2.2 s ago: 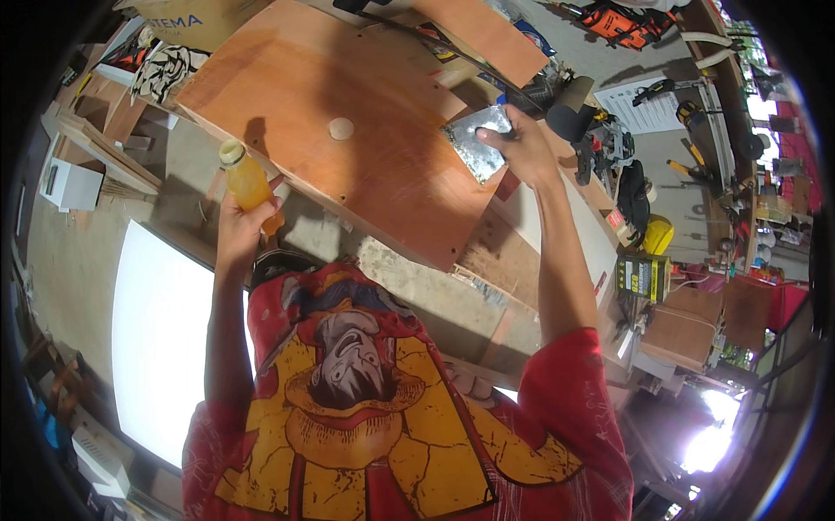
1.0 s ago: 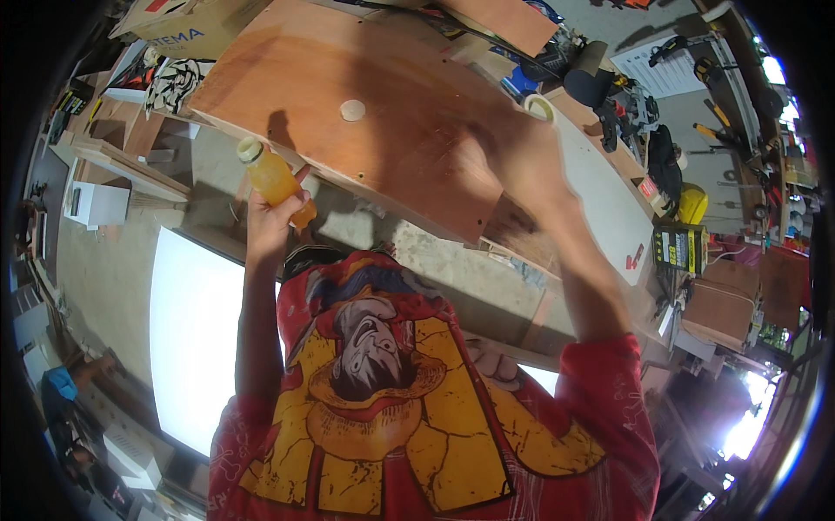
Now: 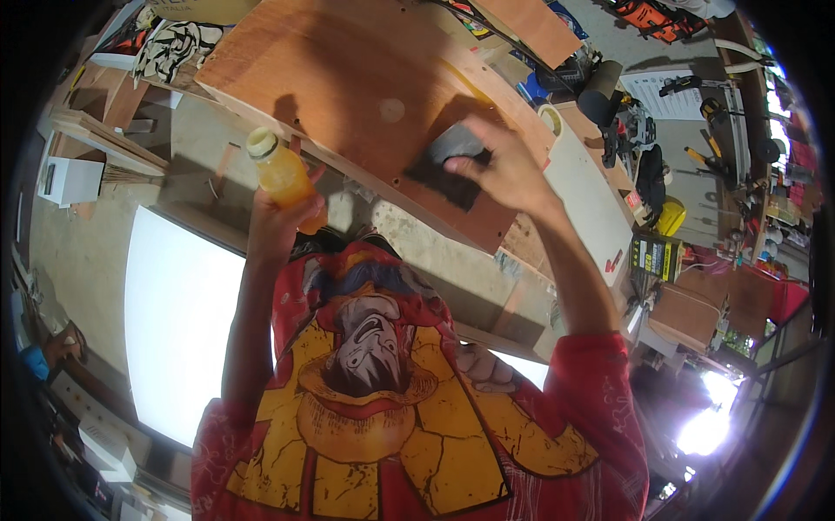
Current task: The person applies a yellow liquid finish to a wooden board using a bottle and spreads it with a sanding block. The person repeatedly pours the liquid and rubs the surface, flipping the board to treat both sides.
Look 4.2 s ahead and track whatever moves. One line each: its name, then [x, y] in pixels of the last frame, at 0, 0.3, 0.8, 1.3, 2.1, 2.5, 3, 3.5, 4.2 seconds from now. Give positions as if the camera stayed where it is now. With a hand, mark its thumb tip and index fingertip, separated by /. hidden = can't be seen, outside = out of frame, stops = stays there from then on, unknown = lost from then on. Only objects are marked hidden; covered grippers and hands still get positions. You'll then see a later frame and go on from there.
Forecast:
bottle of yellow liquid: [284, 178] [263, 172] [272, 176] [260, 173] [321, 218] [311, 333] [323, 296] [339, 228] [352, 231]
flat metal scraper: [449, 165] [510, 161] [501, 185] [465, 227] [468, 139] [463, 194] [516, 179] [514, 174] [479, 174]
left hand: [315, 200]/[305, 163] [294, 197]/[287, 149] [296, 205]/[293, 151] [286, 196]/[287, 156] [355, 232]/[340, 197] [343, 320]/[314, 302] [358, 294]/[334, 269] [371, 239]/[363, 212] [382, 245]/[375, 204]
right hand: [454, 166]/[460, 140] [499, 171]/[512, 151] [495, 200]/[493, 173] [468, 224]/[471, 211] [474, 138]/[479, 88] [467, 180]/[459, 144] [525, 183]/[522, 162] [508, 199]/[507, 175] [486, 159]/[482, 111]

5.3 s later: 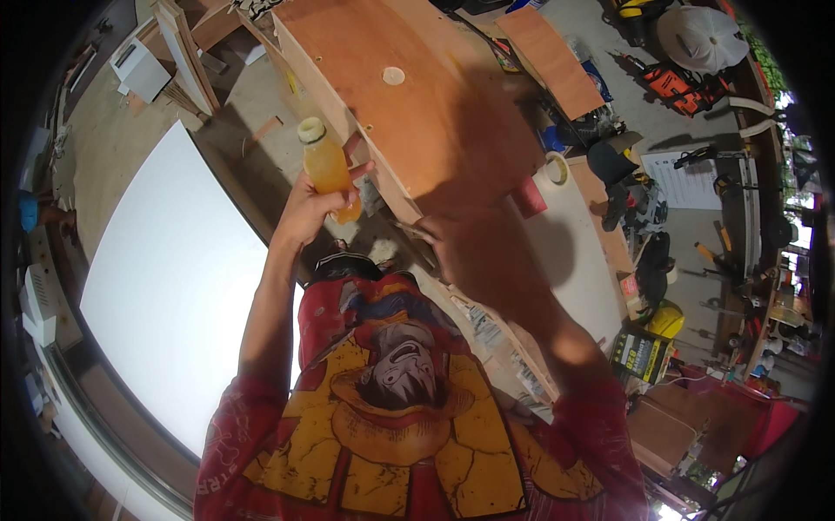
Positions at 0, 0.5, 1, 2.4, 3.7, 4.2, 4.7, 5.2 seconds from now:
bottle of yellow liquid: [327, 168] [335, 173] [331, 176] [335, 207] [359, 230] [368, 226] [368, 226] [379, 229]
flat metal scraper: [421, 232] [449, 209] [474, 189] [414, 243] [526, 189] [503, 166] [481, 225] [482, 171]
left hand: [348, 197]/[356, 146] [354, 202]/[358, 165] [350, 205]/[360, 166] [369, 224]/[356, 190] [386, 252]/[379, 226] [391, 252]/[390, 226] [390, 252]/[391, 230] [400, 258]/[401, 215]
right hand: [446, 235]/[426, 214] [484, 224]/[468, 193] [482, 218]/[461, 185] [435, 257]/[426, 248] [537, 196]/[516, 180] [523, 174]/[507, 161] [502, 224]/[490, 211] [506, 125]/[484, 113]

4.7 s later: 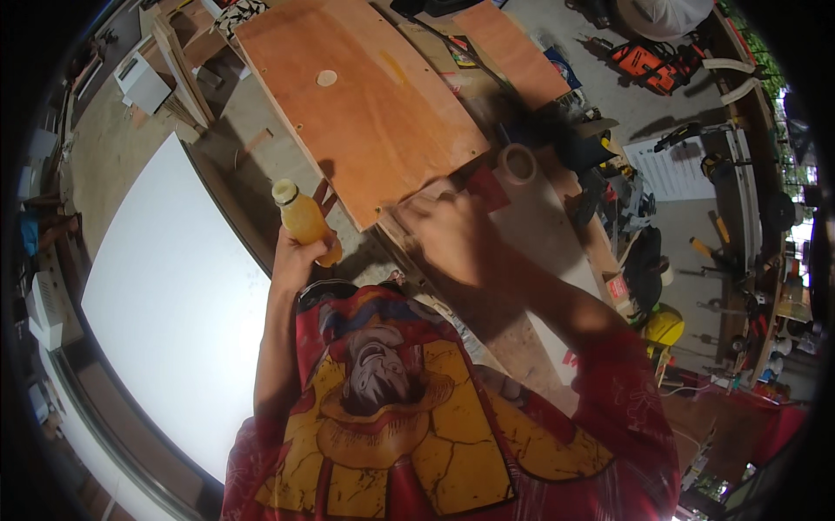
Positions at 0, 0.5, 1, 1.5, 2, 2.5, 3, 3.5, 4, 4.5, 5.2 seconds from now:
bottle of yellow liquid: [304, 220] [313, 222] [313, 222] [311, 223] [299, 221] [216, 281] [277, 256] [265, 280] [239, 304] [255, 331] [220, 299]
flat metal scraper: [407, 212] [412, 159] [417, 117] [424, 159] [414, 144] [429, 104] [445, 65] [389, 53] [404, 79] [492, 145] [459, 107]
left hand: [325, 244]/[327, 224] [332, 250]/[335, 208] [332, 251]/[333, 217] [333, 248]/[332, 200] [324, 243]/[320, 213] [241, 286]/[233, 264] [299, 278]/[292, 243] [293, 294]/[279, 265] [272, 315]/[255, 283] [284, 340]/[266, 302] [244, 306]/[235, 272]
right hand: [430, 211]/[417, 198] [437, 111]/[416, 103] [443, 126]/[417, 120] [451, 172]/[429, 159] [415, 163]/[417, 162] [376, 117]/[365, 113] [453, 64]/[433, 57] [406, 50]/[393, 46] [420, 82]/[409, 80] [509, 133]/[491, 142] [475, 121]/[449, 113]

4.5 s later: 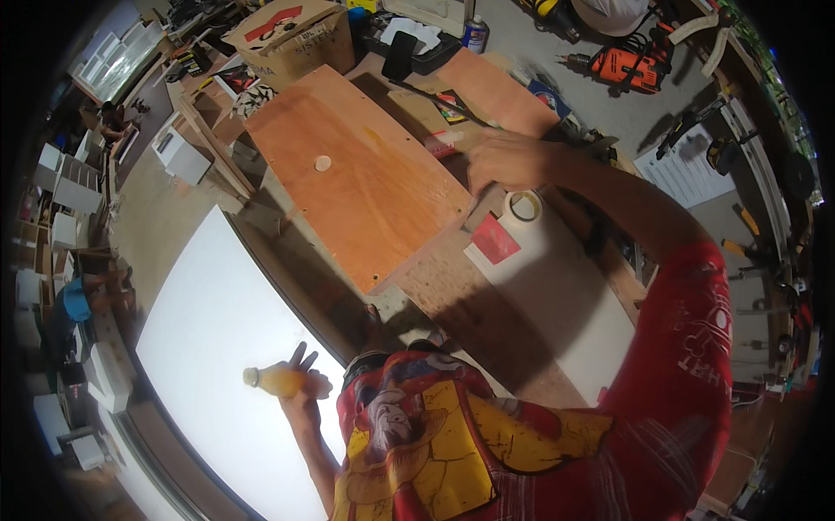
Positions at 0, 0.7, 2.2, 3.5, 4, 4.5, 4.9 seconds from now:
bottle of yellow liquid: [283, 380] [253, 354] [252, 371] [262, 355] [250, 329] [253, 345] [246, 358]
flat metal scraper: [478, 199] [438, 170] [385, 144] [428, 166] [415, 159] [418, 165] [415, 170]
left hand: [305, 388]/[295, 357] [271, 360]/[268, 332] [280, 373]/[263, 350] [288, 361]/[281, 336] [273, 338]/[265, 311] [272, 344]/[268, 325] [266, 357]/[258, 336]
right hand: [492, 184]/[476, 196] [456, 180]/[430, 178] [397, 143]/[384, 144] [455, 163]/[426, 170] [443, 149]/[414, 159] [467, 169]/[430, 178] [454, 166]/[418, 177]

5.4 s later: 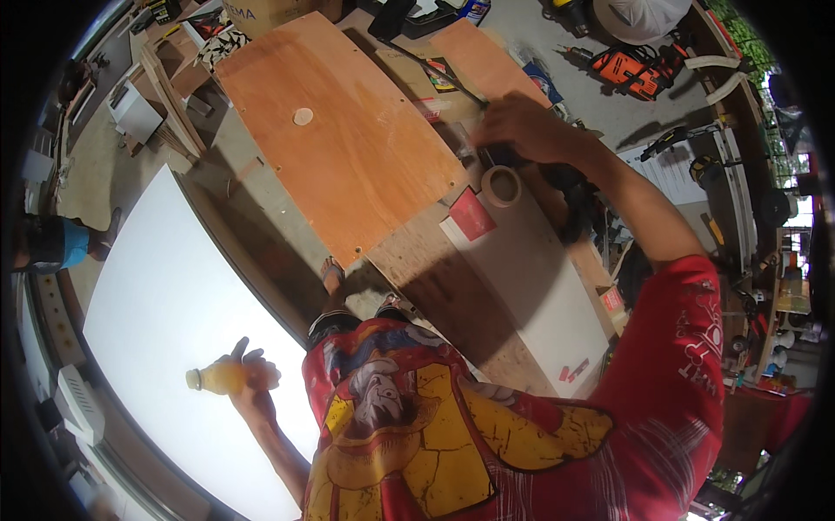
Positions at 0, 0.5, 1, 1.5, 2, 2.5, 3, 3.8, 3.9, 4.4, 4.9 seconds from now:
bottle of yellow liquid: [226, 378] [214, 379] [198, 361] [213, 389] [200, 388] [197, 383] [191, 380] [191, 414] [191, 415] [198, 420] [203, 421]
flat metal scraper: [481, 146] [451, 120] [407, 111] [452, 150] [461, 159] [465, 166] [412, 95] [387, 111] [395, 121] [467, 155] [478, 203]
left hand: [250, 374]/[233, 345] [237, 383]/[218, 348] [231, 368]/[211, 323] [236, 388]/[221, 350] [225, 384]/[208, 345] [228, 381]/[203, 343] [231, 380]/[198, 344] [222, 404]/[207, 368] [222, 406]/[206, 368] [223, 407]/[213, 379] [236, 417]/[208, 393]
right hand: [504, 143]/[468, 145] [487, 132]/[453, 126] [429, 112]/[407, 111] [489, 156]/[458, 164] [484, 170]/[459, 174] [493, 181]/[460, 177] [416, 95]/[394, 76] [389, 109]/[369, 91] [398, 120]/[374, 102] [472, 152]/[450, 130] [495, 196]/[465, 187]

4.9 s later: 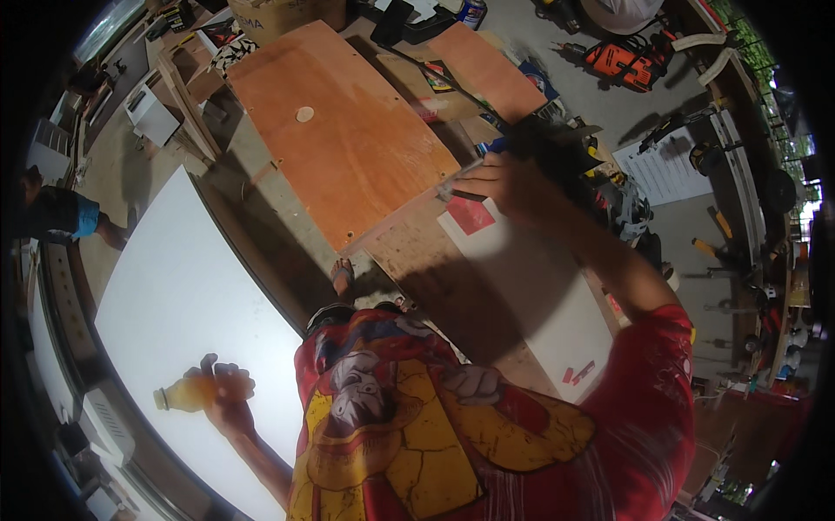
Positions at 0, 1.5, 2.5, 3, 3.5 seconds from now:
bottle of yellow liquid: [193, 393] [197, 58] [229, 78] [163, 160] [176, 174]
flat metal scraper: [467, 193] hidden [460, 233] [469, 200] [505, 225]
wooden box panel with round hole: [335, 129] [309, 101] [342, 159] [314, 183] [338, 177]
left hand: [225, 392]/[201, 369] [213, 60]/[212, 56] [244, 91]/[248, 88] [192, 165]/[191, 163] [201, 175]/[200, 173]
right hand: [484, 185]/[454, 177] [377, 120]/[383, 117] [443, 235]/[429, 228] [467, 205]/[439, 216] [504, 233]/[473, 213]

